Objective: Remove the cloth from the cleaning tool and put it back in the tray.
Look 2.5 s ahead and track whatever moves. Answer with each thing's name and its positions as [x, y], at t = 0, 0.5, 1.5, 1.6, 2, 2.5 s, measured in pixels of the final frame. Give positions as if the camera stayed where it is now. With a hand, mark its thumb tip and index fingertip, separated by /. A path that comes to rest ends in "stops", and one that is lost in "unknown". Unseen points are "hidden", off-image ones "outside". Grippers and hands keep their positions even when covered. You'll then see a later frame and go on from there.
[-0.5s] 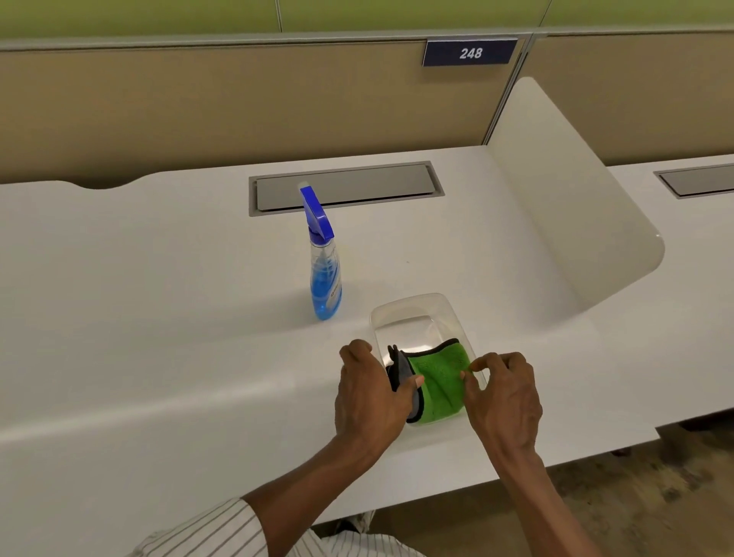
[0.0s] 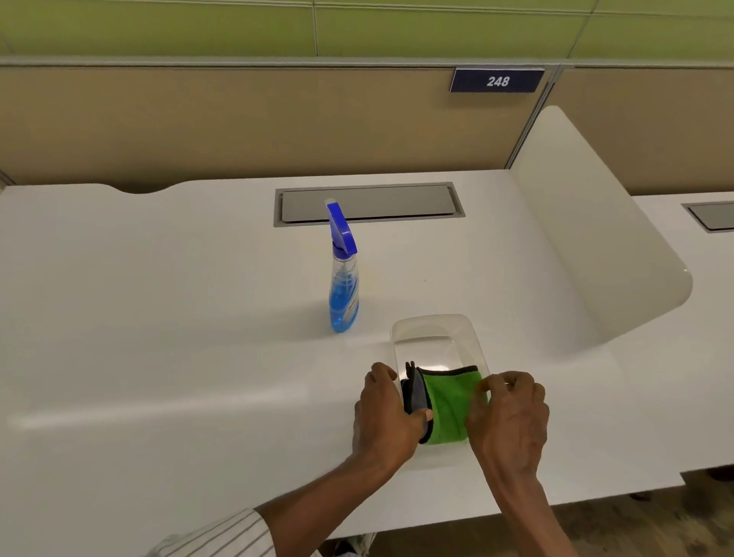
blue spray bottle: [344, 273] [343, 274] [431, 231] [450, 249] [464, 306] [451, 322]
left hand: [430, 406]/[392, 376] [421, 402]/[395, 409] [420, 404]/[394, 422] stops
right hand: [485, 407]/[487, 398] [335, 282]/[360, 241] [420, 213]/[458, 193] [438, 233]/[475, 216] [455, 290]/[487, 284] [439, 310]/[469, 306]

